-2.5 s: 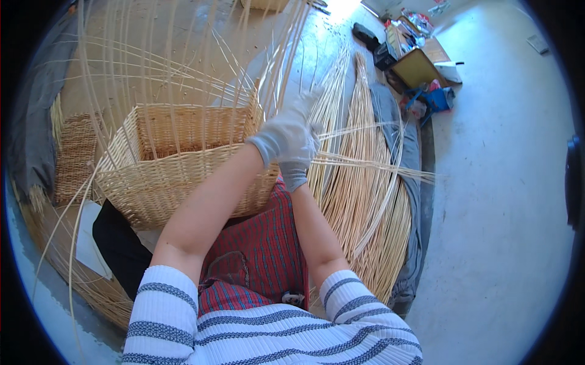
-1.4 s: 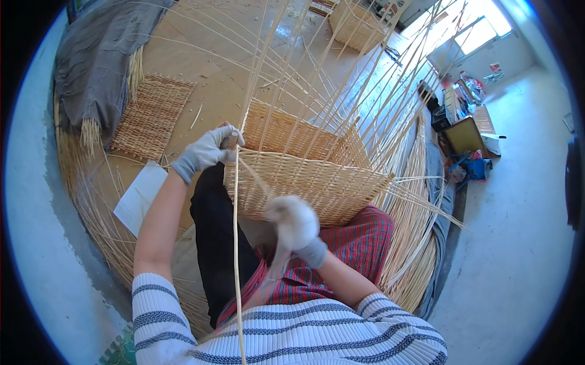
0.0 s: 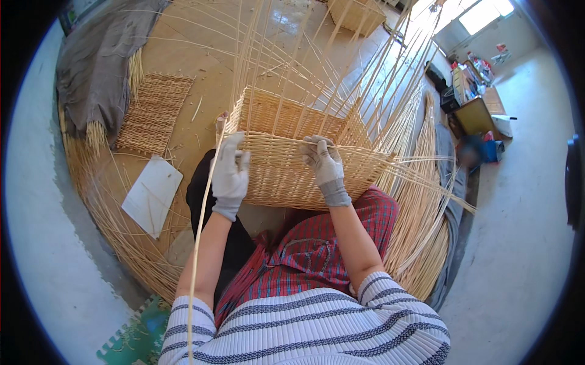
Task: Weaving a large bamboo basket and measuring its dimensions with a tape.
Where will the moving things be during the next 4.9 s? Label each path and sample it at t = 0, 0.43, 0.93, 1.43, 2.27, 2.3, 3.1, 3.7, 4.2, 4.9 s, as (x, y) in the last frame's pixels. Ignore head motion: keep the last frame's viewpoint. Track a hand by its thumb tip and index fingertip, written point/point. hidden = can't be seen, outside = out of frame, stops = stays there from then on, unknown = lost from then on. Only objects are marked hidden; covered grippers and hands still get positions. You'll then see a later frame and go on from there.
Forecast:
left hand: (245, 154)/(241, 134) (236, 143)/(246, 114) (277, 126)/(268, 132) (274, 128)/(271, 130) (347, 163)/(365, 143) (349, 163)/(366, 143) (230, 140)/(220, 127) (245, 150)/(255, 124) (287, 155)/(303, 135) (355, 162)/(377, 148)
right hand: (324, 142)/(314, 138) (322, 147)/(320, 143) (324, 111)/(339, 86) (332, 113)/(338, 102) (385, 131)/(390, 120) (384, 121)/(390, 108) (192, 198)/(171, 187) (285, 70)/(288, 44) (345, 97)/(361, 75) (400, 163)/(403, 160)

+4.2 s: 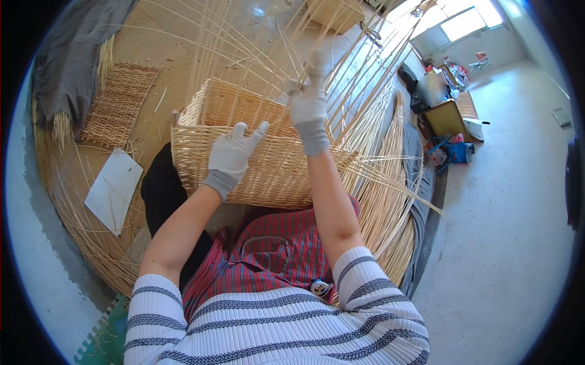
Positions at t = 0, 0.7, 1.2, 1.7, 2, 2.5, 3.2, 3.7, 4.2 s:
rectangular woven bamboo basket: (259, 151) (268, 153) (259, 150) (315, 152) (316, 130) (284, 136) (282, 146) (261, 136) (268, 135)
left hand: (243, 149)/(260, 129) (314, 158)/(338, 145) (320, 152)/(318, 138) (318, 122)/(317, 102) (264, 114)/(251, 83) (214, 152)/(193, 129) (314, 118)/(314, 100) (233, 213)/(245, 187) (241, 215)/(252, 185)
right hand: (306, 91)/(325, 68) (363, 161)/(366, 157) (321, 180)/(325, 174) (338, 190)/(321, 181) (264, 202)/(266, 188) (292, 200)/(293, 187) (327, 119)/(338, 110) (310, 291)/(307, 281) (298, 289)/(294, 281)

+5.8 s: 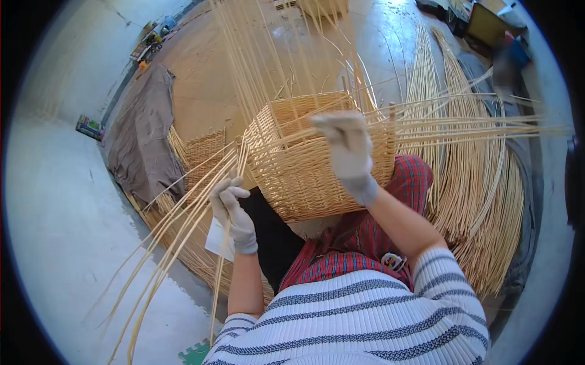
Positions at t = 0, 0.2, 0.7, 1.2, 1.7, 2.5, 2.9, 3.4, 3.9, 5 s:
rectangular woven bamboo basket: (315, 160) (315, 159) (313, 161) (317, 162) (315, 162) (320, 163) (321, 163) (329, 164) (314, 171) (317, 169)
left hand: (219, 191)/(224, 178) (245, 199)/(243, 189) (285, 155)/(251, 130) (292, 161)/(262, 140) (284, 155)/(284, 160) (283, 144)/(267, 137) (316, 143)/(315, 151) (306, 124)/(299, 116) (347, 136)/(342, 138) (206, 187)/(214, 175)
right hand: (307, 124)/(306, 116) (355, 142)/(358, 136) (307, 139)/(305, 127) (240, 128)/(238, 118) (314, 126)/(310, 113) (359, 133)/(359, 128) (342, 103)/(344, 80) (405, 127)/(403, 125) (416, 129)/(418, 115) (342, 151)/(335, 159)

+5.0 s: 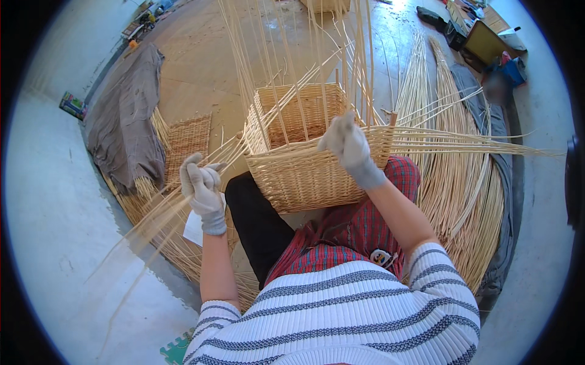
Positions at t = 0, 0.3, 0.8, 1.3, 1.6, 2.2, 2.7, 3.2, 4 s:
rectangular woven bamboo basket: (313, 153) (307, 150) (304, 150) (310, 151) (310, 151) (311, 153) (312, 148) (315, 130) (318, 134)
small tape measure: (381, 258) (381, 258) (381, 258) (381, 258) (381, 258) (381, 258) (377, 260) (404, 203) (344, 215)
left hand: (196, 166)/(204, 154) (259, 169)/(240, 159) (269, 153)/(249, 140) (264, 152)/(256, 143) (276, 159)/(266, 150) (299, 135)/(295, 146) (318, 187)/(317, 156) (345, 167)/(341, 155) (304, 110)/(290, 102)
right hand: (337, 138)/(329, 146) (337, 126)/(334, 122) (298, 124)/(294, 115) (330, 123)/(326, 104) (353, 137)/(354, 133) (369, 131)/(364, 123) (373, 257)/(369, 249) (390, 208)/(393, 197) (334, 198)/(331, 201)

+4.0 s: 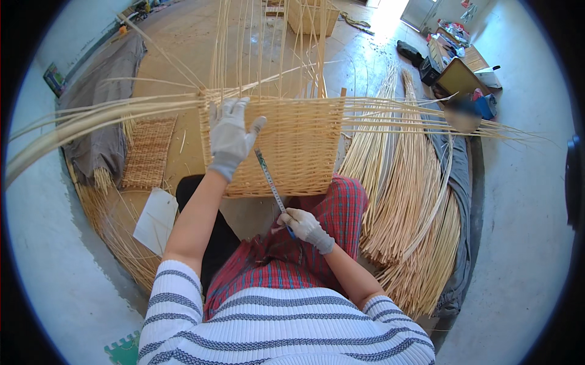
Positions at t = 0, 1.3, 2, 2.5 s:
rectangular woven bamboo basket: (274, 146) (268, 119) (270, 155) (268, 158)
small tape measure: (292, 230) (272, 204) hidden hidden
left hand: (265, 121)/(253, 111) (261, 77)/(251, 64) (259, 134)/(250, 115) (255, 145)/(248, 126)
right hand: (283, 213)/(281, 216) (272, 185)/(267, 194) (301, 249)/(301, 251) (284, 243)/(284, 245)

